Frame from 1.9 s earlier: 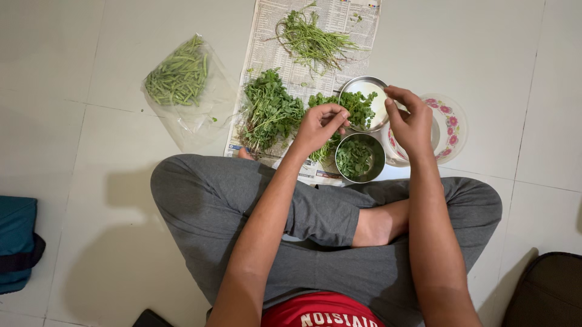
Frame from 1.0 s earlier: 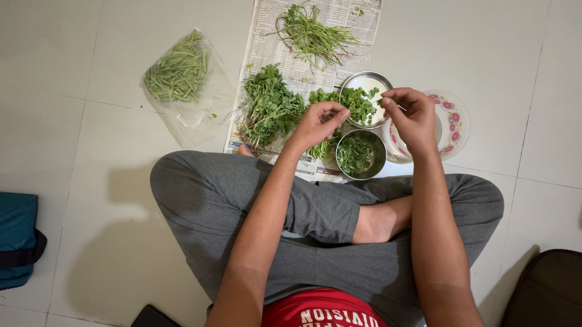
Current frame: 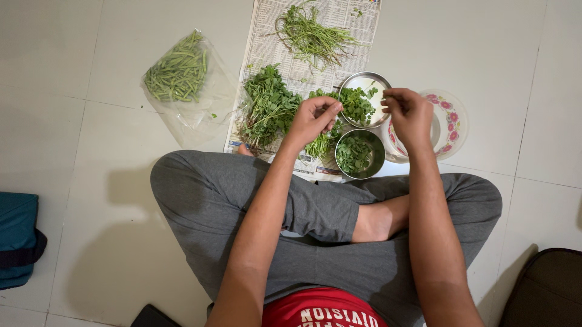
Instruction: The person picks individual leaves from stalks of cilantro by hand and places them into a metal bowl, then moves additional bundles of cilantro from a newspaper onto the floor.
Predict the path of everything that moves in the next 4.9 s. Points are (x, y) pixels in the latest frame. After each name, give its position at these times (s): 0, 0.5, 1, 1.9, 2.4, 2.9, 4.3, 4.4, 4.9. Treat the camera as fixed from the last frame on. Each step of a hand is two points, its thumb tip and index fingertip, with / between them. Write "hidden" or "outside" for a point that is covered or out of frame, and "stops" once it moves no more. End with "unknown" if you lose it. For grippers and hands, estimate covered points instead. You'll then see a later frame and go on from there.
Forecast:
thin cilantro stalk: (346, 109) (350, 112) (351, 115) (330, 98) (330, 99) (318, 85) (289, 73) (280, 69) (283, 75)
left hand: (339, 107)/(343, 109) (343, 111)/(345, 114) (343, 112)/(345, 114) (322, 91)/(329, 94) (321, 88)/(328, 88) (307, 75)/(317, 73) (281, 70)/(287, 69) (274, 67)/(280, 67) (278, 71)/(284, 73)
right hand: (388, 97)/(386, 90) (376, 105)/(382, 84) (384, 97)/(384, 94) (346, 127)/(355, 93) (336, 125)/(340, 120) (323, 147)/(317, 125) (333, 121)/(334, 115) (333, 120)/(334, 114) (325, 137)/(330, 123)

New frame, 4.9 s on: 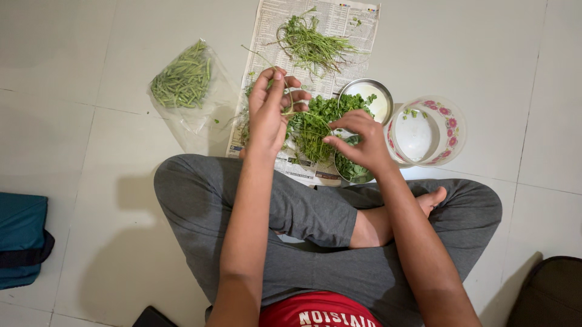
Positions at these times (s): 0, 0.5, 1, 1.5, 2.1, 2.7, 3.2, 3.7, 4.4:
thin cilantro stalk: (284, 80) (319, 96) (321, 100) (319, 87) (296, 73) (296, 77) (300, 96) (345, 126) (343, 122)
left hand: (279, 76)/(285, 78) (315, 84)/(323, 88) (318, 86)/(325, 88) (320, 85)/(326, 89) (297, 78)/(304, 81) (296, 76)/(303, 80) (296, 80)/(304, 83) (347, 132)/(340, 118) (341, 123)/(340, 119)
right hand: (326, 140)/(331, 126) (329, 137)/(334, 124) (337, 128)/(339, 125) (377, 96)/(379, 95) (365, 125)/(356, 107) (352, 131)/(346, 114) (346, 132)/(345, 130) (348, 128)/(346, 123) (349, 127)/(349, 121)

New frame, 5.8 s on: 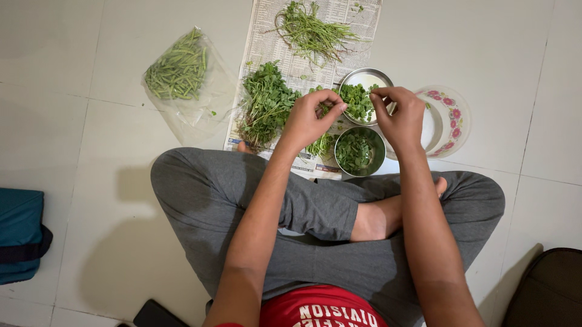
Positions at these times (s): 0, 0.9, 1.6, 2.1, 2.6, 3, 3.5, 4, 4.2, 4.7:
thin cilantro stalk: (346, 106) (350, 106) (349, 106) (346, 98) (345, 92) (345, 91) (344, 91) (322, 80) (314, 78) outside
left hand: (344, 107)/(342, 105) (349, 105)/(346, 103) (349, 108)/(348, 106) (347, 100)/(346, 97) (346, 94)/(344, 91) (344, 90)/(341, 88) (344, 92)/(343, 92) (326, 83)/(326, 85) (319, 77)/(321, 81) (312, 2)/(315, 8)
right hand: (373, 95)/(375, 91) (351, 109)/(357, 101) (361, 104)/(362, 99) (375, 94)/(379, 79) (359, 116)/(356, 90) (361, 107)/(360, 95) (372, 95)/(373, 90) (380, 92)/(379, 79) (379, 87)/(379, 83) (378, 87)/(380, 84)

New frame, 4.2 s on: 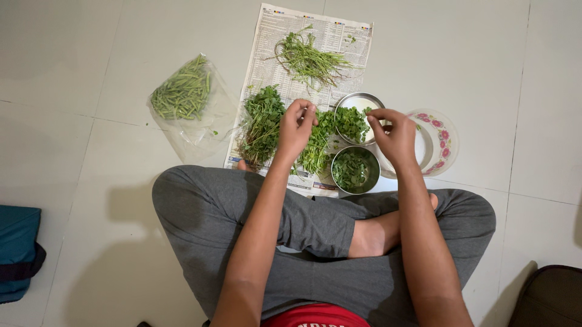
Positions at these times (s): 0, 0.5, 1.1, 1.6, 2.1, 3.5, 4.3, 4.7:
thin cilantro stalk: (310, 107) (303, 40) hidden hidden hidden hidden hidden hidden
leafy green stalk: hidden hidden hidden hidden (262, 124) (329, 153) stops
left hand: (315, 106)/(316, 110) (308, 43)/(310, 47) (318, 106)/(315, 103) (280, 148)/(283, 137) (271, 128)/(267, 123) (327, 150)/(329, 145) (324, 147)/(326, 144) (330, 149)/(332, 142)
right hand: (370, 116)/(369, 112) (369, 116)/(371, 114) (368, 116)/(370, 113) (319, 148)/(323, 131) (322, 152)/(323, 142) (335, 158)/(339, 145) (346, 148)/(348, 146) (335, 156)/(336, 151)

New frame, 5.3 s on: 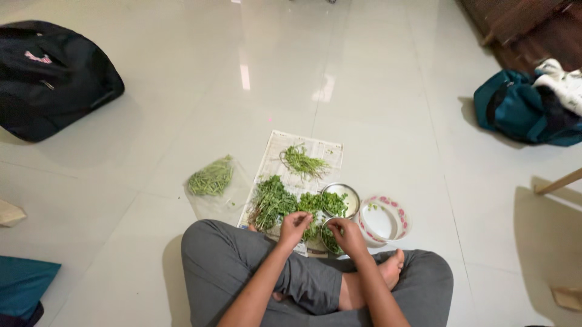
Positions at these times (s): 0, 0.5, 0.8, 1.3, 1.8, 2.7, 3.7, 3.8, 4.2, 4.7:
leafy green stalk: (314, 219) (321, 217) (325, 223) (324, 221) (326, 217) (327, 221) (313, 218) (308, 217) (305, 210) (310, 210)
left hand: (310, 217)/(312, 217) (317, 218)/(319, 213) (326, 222)/(327, 221) (327, 220)/(327, 220) (325, 216)/(325, 215) (326, 219)/(325, 218) (309, 212)/(311, 213) (303, 210)/(303, 209) (294, 205)/(295, 204) (300, 203)/(303, 204)
right hand: (328, 225)/(330, 222) (331, 224)/(330, 219) (327, 219)/(329, 213) (326, 219)/(327, 215) (329, 219)/(329, 216) (330, 221)/(330, 218) (342, 220)/(342, 216) (346, 220)/(346, 216) (346, 214)/(348, 211) (341, 211)/(341, 207)

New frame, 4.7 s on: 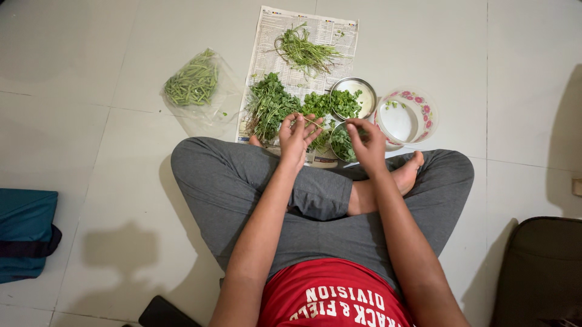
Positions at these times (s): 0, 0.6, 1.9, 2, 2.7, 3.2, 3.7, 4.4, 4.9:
leafy green stalk: (312, 124) (319, 130) (329, 131) (329, 131) (315, 124) (320, 128) (323, 131) (320, 129) (318, 128)
left hand: (300, 116)/(303, 116) (306, 119)/(309, 119) (328, 131)/(326, 120) (328, 132)/(327, 120) (316, 123)/(314, 113) (322, 127)/(318, 118) (324, 128)/(319, 119) (321, 126)/(316, 118) (319, 125)/(314, 119)
right hand: (350, 125)/(350, 120) (328, 141)/(329, 133) (337, 131)/(339, 130) (337, 131)/(339, 130) (340, 139)/(345, 134) (323, 143)/(330, 135) (326, 141)/(330, 137) (330, 139)/(333, 136) (331, 138)/(334, 135)

